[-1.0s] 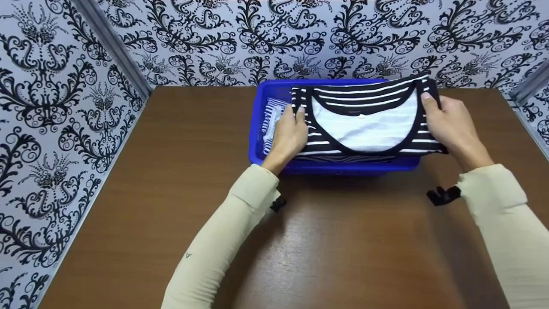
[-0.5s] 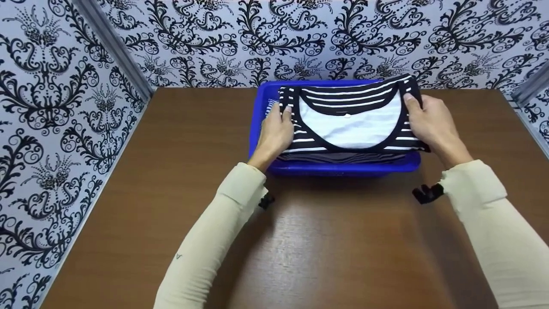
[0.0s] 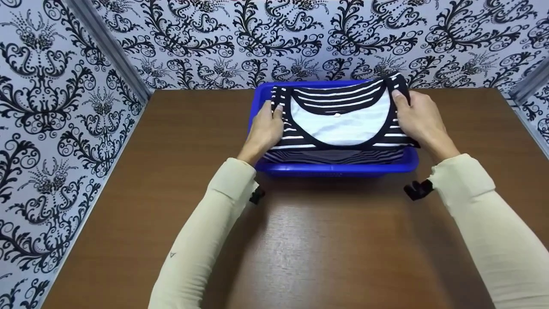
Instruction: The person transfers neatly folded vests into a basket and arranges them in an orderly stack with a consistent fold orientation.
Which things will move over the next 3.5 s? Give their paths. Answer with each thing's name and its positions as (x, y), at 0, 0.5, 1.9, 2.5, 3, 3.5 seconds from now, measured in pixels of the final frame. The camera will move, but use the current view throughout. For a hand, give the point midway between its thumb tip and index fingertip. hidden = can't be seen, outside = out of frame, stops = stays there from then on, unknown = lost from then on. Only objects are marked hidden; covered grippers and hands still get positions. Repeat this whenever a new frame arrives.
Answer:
folded black and white striped vest: (340, 117) (335, 114) (331, 125) (329, 126) (328, 128) (327, 132)
left hand: (280, 105) (280, 106) (280, 108) (279, 111) (275, 113) (275, 118)
right hand: (397, 102) (393, 101) (383, 104) (381, 105) (379, 108) (375, 115)

